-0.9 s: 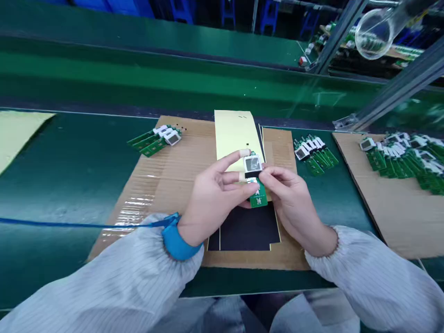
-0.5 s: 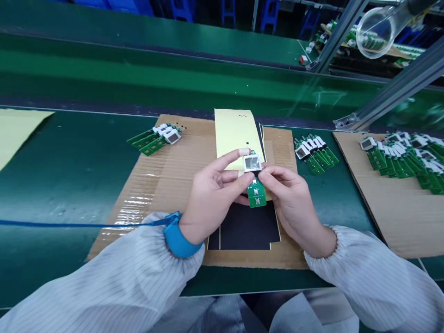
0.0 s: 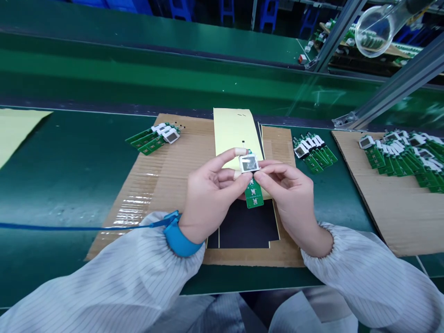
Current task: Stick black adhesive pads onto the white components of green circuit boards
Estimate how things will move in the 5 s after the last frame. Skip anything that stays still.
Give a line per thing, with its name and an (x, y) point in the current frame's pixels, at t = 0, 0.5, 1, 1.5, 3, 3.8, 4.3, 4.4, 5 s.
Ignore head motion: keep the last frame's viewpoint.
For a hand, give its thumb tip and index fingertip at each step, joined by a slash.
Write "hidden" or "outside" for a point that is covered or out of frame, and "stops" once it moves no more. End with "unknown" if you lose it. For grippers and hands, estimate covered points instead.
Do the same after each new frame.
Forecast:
green circuit board with white display: (251, 179) (251, 179) (250, 179) (246, 177) (314, 141) hidden hidden hidden hidden
green circuit board with white display: (146, 133) (146, 133) (146, 133) (146, 133) hidden (243, 173) stops
black adhesive pad: hidden hidden hidden hidden hidden hidden hidden (250, 191) (259, 169)
right hand: (257, 177)/(260, 174) (255, 177)/(252, 155) (253, 177)/(252, 153) (250, 179)/(249, 153) (314, 141)/(309, 131) (255, 192)/(249, 194) (254, 192)/(249, 193) (252, 191)/(250, 192) (265, 170)/(264, 171)

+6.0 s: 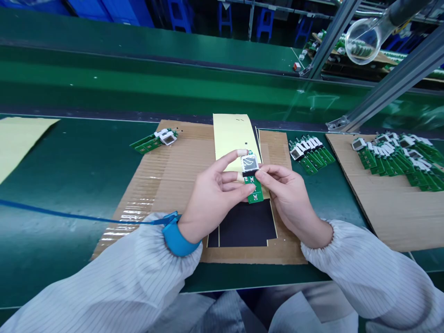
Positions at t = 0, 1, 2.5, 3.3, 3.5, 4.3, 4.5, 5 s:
green circuit board with white display: (252, 177) (250, 178) (249, 181) (249, 179) (251, 176) (318, 144) hidden hidden
bunch of padded green circuit boards: (311, 152) (311, 152) (311, 152) (311, 152) (311, 152) (311, 152) (311, 152) (300, 144)
left hand: (259, 188)/(242, 152) (255, 177)/(244, 151) (252, 182)/(248, 157) (251, 175)/(246, 153) (251, 176)/(242, 150) (244, 171)/(240, 157) (242, 170)/(239, 157) (241, 172)/(241, 165)
right hand: (257, 175)/(257, 173) (255, 179)/(259, 174) (250, 181)/(251, 159) (251, 179)/(249, 158) (253, 173)/(251, 152) (316, 138)/(309, 137) (303, 137)/(312, 129) (281, 150)/(302, 133)

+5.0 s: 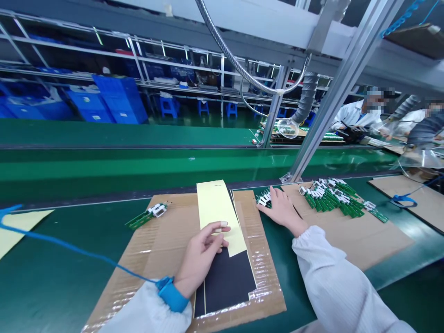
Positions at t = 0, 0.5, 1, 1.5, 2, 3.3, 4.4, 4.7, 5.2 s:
green circuit board with white display: (143, 215) (143, 215) (143, 215) (143, 215) (147, 218) (219, 235) (228, 237) stops
bunch of padded green circuit boards: (267, 199) (263, 180) (258, 167) (248, 169) stops
black adhesive pad: hidden hidden hidden hidden hidden hidden (240, 218) (231, 234) (230, 234)
left hand: (226, 231)/(226, 225) (226, 238)/(230, 236) (228, 244)/(235, 242) (226, 239)/(230, 237) (150, 220)/(153, 220) (223, 241)/(220, 218) (234, 239)/(224, 216) (238, 240)/(223, 215) (239, 240)/(224, 214)
right hand: (258, 204)/(271, 186) (258, 184)/(268, 173) (252, 167)/(265, 164) (241, 172)/(251, 158) (229, 250)/(225, 227) (235, 255)/(230, 255) (243, 221)/(245, 219) (238, 232)/(240, 233) (236, 233)/(237, 234)

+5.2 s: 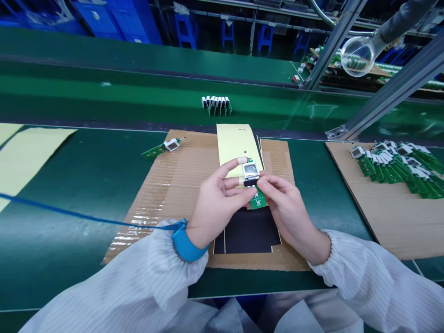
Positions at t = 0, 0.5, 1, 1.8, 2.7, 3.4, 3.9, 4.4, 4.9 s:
left hand: (263, 191)/(245, 159) (263, 191)/(246, 159) (264, 193)/(248, 159) (259, 184)/(248, 159) (252, 184)/(247, 160) (252, 186)/(248, 161) (253, 183)/(244, 159) stops
right hand: (259, 182)/(259, 184) (261, 181)/(260, 183) (262, 181)/(261, 180) (261, 181)/(260, 181) (254, 185)/(256, 161) (250, 187)/(252, 164) (250, 188)/(250, 161) (251, 185)/(251, 162) (252, 182)/(248, 164)

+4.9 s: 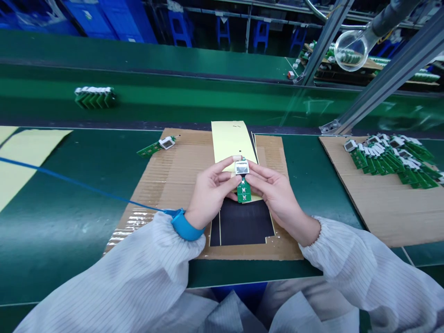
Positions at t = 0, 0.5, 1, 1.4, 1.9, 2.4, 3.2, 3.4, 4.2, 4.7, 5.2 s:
green circuit board with white display: (243, 179) (300, 158) (302, 161) stops
green circuit board with white display: (158, 146) (159, 146) (211, 156) (233, 171) (232, 177) (233, 177) (233, 177) (232, 177) (245, 177) stops
black adhesive pad: hidden hidden hidden hidden hidden hidden hidden (243, 194) (244, 175) (246, 174) (248, 174)
left hand: (246, 177)/(237, 156) (170, 150)/(170, 130) (214, 164)/(205, 134) (236, 179)/(233, 153) (237, 185)/(235, 161) (236, 185)/(235, 160) (235, 185)/(235, 160) (235, 185)/(233, 161) (255, 187)/(238, 158) (256, 189)/(240, 158) (251, 176)/(240, 158)
right hand: (245, 178)/(242, 160) (301, 156)/(295, 148) (285, 164)/(282, 148) (244, 199)/(239, 190) (245, 196)/(241, 193) (247, 196)/(241, 192) (244, 187)/(245, 192) (246, 186)/(246, 192) (252, 177)/(252, 176) stops

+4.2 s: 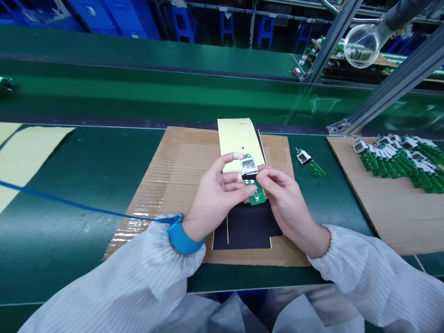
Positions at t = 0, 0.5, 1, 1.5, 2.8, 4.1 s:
left hand: (261, 189)/(243, 158) (262, 191)/(246, 158) (257, 177)/(246, 158) (256, 178)/(241, 160) (248, 181)/(246, 161) (250, 178)/(240, 155)
right hand: (258, 178)/(258, 177) (260, 175)/(261, 175) (260, 175)/(260, 176) (256, 180)/(259, 176) (251, 180)/(248, 161) (249, 175)/(245, 157)

